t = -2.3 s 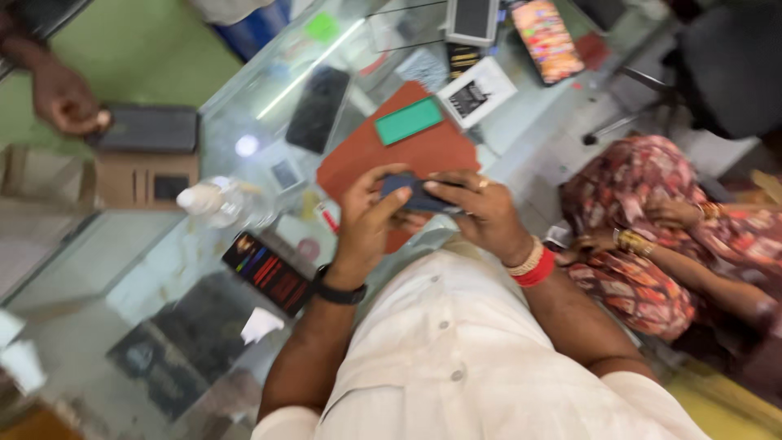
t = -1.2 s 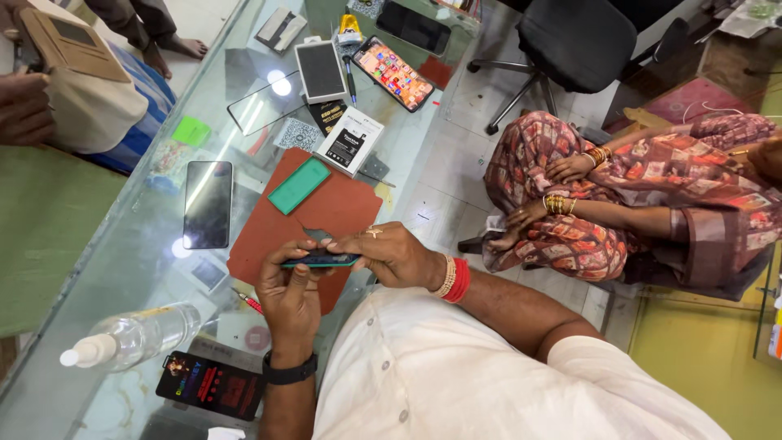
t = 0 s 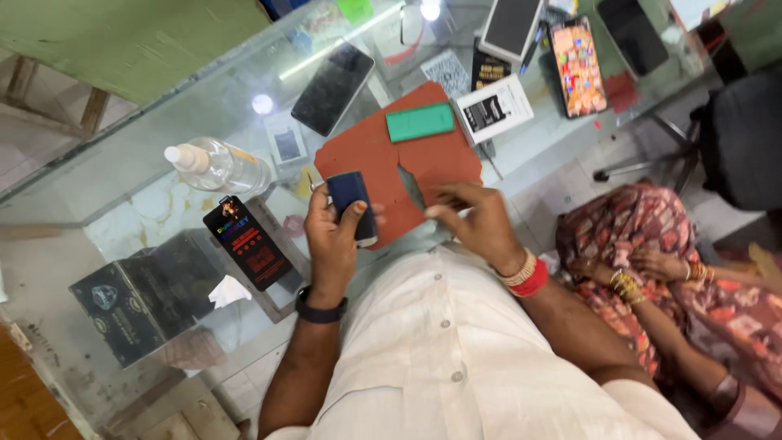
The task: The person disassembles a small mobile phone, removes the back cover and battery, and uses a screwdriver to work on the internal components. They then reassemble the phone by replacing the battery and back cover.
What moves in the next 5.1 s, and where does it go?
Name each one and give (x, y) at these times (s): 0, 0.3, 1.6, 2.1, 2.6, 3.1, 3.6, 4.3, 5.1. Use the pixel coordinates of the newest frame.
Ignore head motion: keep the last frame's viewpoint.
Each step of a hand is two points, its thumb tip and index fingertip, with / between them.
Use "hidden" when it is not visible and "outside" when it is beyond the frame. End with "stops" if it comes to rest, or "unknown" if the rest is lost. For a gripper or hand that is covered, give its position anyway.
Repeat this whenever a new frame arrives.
small dark blue mobile phone: (352, 208) (390, 185) (415, 160) stops
black and blue screwdriver: (533, 48) (533, 48) (577, 41) (458, 163) (449, 168) (466, 160) (498, 143) (491, 128) (477, 125)
left hand: (362, 200)/(355, 185) (403, 199)/(389, 160) (407, 182)/(402, 149) (374, 226)/(365, 216) (372, 247)/(363, 238) (379, 246)/(369, 237) (415, 198)/(405, 167) (414, 168)/(423, 145) (416, 168)/(422, 149)
right hand: (429, 211)/(435, 190) (520, 136)/(534, 113) (566, 50)/(580, 27) (452, 172)/(463, 134) (445, 174)/(452, 144) (464, 166)/(485, 133) (490, 149)/(528, 112) (485, 138)/(522, 99) (472, 135)/(500, 96)

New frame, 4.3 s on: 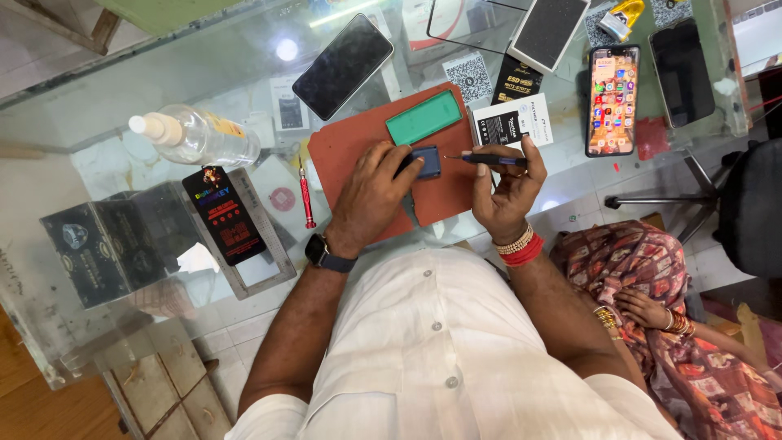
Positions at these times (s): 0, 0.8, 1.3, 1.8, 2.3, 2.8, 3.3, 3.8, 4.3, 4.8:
black and blue screwdriver: (490, 159) (476, 151) (470, 153) hidden hidden hidden hidden (443, 146) (445, 154) (443, 148)
left hand: (402, 180)/(416, 158) (404, 181)/(415, 162) (404, 179)/(414, 162) (400, 183)/(414, 165) (396, 189)/(409, 170) (399, 189)/(413, 173) (401, 185)/(410, 166) (405, 188)/(408, 166) (384, 197)/(392, 175) (393, 211)/(388, 179)
right hand: (483, 165)/(528, 138) (470, 159)/(506, 128) (464, 159)/(494, 129) (452, 147)/(447, 117) (427, 163)/(432, 136) (436, 157)/(425, 124) (450, 149)/(447, 118) (435, 152)/(436, 120) (436, 150)/(439, 126) (443, 147)/(441, 120)

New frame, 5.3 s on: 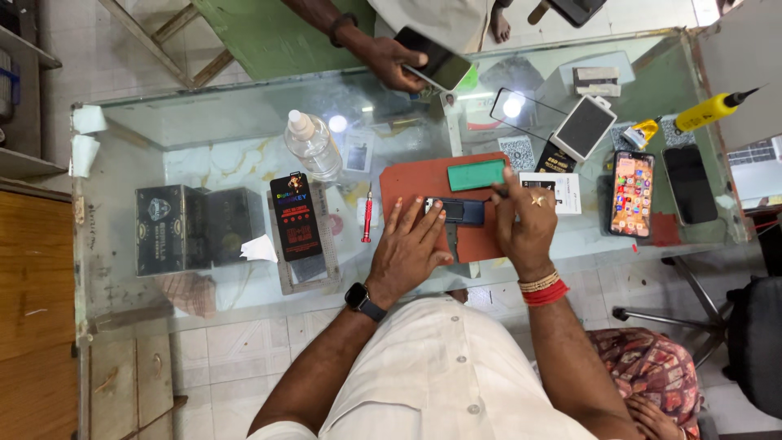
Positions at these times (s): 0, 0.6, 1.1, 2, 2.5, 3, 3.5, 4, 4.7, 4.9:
black and blue screwdriver: (501, 189) (499, 191) (506, 205) (474, 224) (524, 228) (529, 233) (525, 240) (523, 247) (528, 237) (521, 234)
left hand: (451, 258)/(442, 213) (452, 260)/(442, 216) (449, 262)/(437, 215) (430, 278)/(422, 255) (457, 242)/(468, 238) (470, 241)/(478, 246) (470, 243)/(477, 246) (472, 248)/(479, 250) (448, 242)/(442, 230) (445, 251)/(435, 216)
right hand: (496, 193)/(506, 166) (500, 192)/(504, 166) (495, 208)/(529, 183) (463, 231)/(494, 199) (510, 227)/(561, 204) (513, 236)/(564, 208) (508, 243)/(560, 218) (507, 249)/(557, 225) (515, 237)/(560, 222) (508, 231)/(548, 217)

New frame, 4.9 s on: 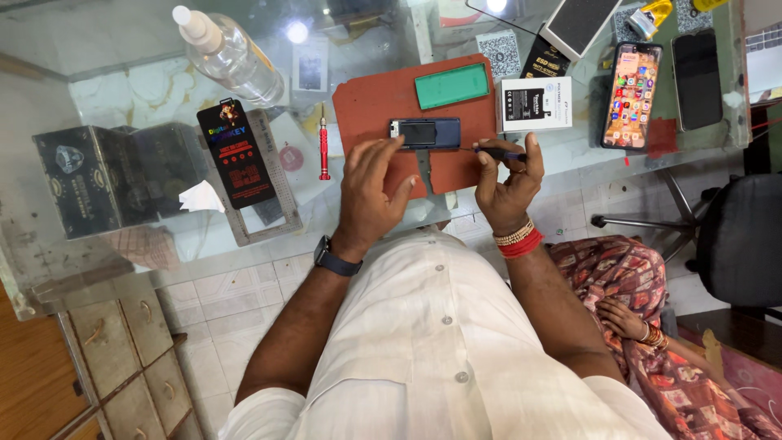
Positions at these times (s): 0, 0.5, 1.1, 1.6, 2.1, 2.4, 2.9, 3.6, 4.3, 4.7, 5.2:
black and blue screwdriver: (499, 153) (493, 150) (473, 143) (477, 140) (476, 141) (478, 138) (474, 135) (479, 128) (470, 149) (451, 148) (469, 142)
left hand: (413, 179)/(398, 139) (437, 197)/(438, 145) (458, 211)/(452, 151) (457, 213)/(451, 155) (458, 212)/(449, 154) (457, 211)/(448, 158) (431, 192)/(420, 146) (428, 185)/(416, 147) (408, 188)/(404, 173) (397, 191)/(389, 176) (401, 193)/(395, 175)
right hand: (484, 150)/(531, 130) (480, 147)/(521, 126) (473, 142)/(483, 118) (470, 143)/(488, 111) (472, 140)/(486, 113) (474, 138)/(488, 105) (473, 135)/(479, 107) (470, 135)/(485, 100) (458, 153)/(494, 123) (441, 152)/(467, 118) (457, 147)/(498, 116)

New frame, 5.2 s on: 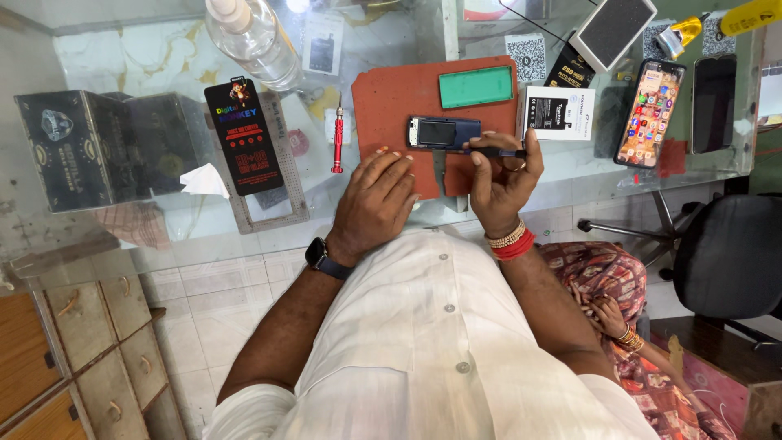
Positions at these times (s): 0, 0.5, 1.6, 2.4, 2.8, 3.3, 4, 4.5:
black and blue screwdriver: (492, 152) (489, 148) (463, 148) hidden hidden hidden hidden hidden
left hand: (416, 195)/(412, 177) (421, 199)/(416, 174) (438, 193)/(440, 153) stops
right hand: (477, 154)/(527, 130) (474, 151)/(518, 128) (457, 150)/(482, 131) (465, 158)/(470, 137) (469, 158)/(469, 137) (463, 162)/(470, 134) (463, 152)/(477, 123) (458, 159)/(460, 137)

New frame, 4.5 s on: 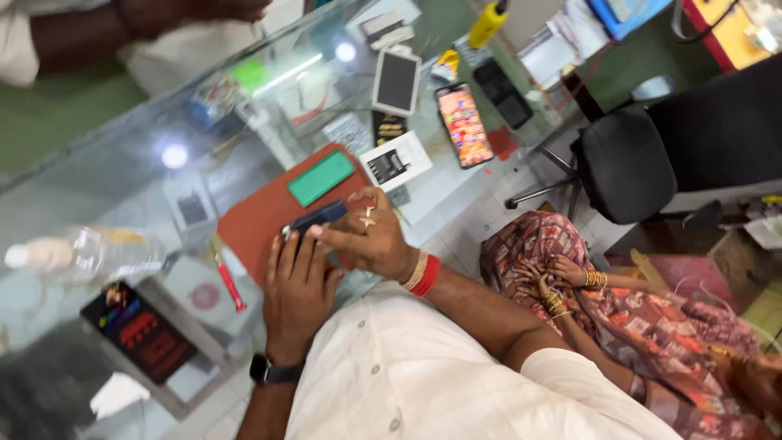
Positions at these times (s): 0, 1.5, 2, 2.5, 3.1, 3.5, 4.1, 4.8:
small dark blue mobile phone: (314, 221) (329, 210) (320, 216) (315, 221) (314, 225) stops
black and blue screwdriver: hidden hidden hidden hidden (558, 122) (532, 97) (541, 95) (468, 139)
black smartphone with dark screen: (502, 93) (502, 93) (502, 93) (502, 93) (502, 93) (498, 93) (501, 92) (422, 103)
left hand: (342, 269)/(321, 238) (351, 259)/(327, 225) (345, 263)/(321, 231) (328, 261)/(316, 236) (325, 264)/(312, 249) (326, 265)/(314, 248) (328, 266)/(315, 246) (328, 271)/(315, 254)
right hand: (332, 243)/(315, 231) (352, 236)/(335, 226) (335, 242)/(318, 231) (325, 254)/(312, 237) (550, 124)/(575, 87) (494, 127)/(527, 97) (496, 109)/(529, 94) (461, 121)/(462, 115)

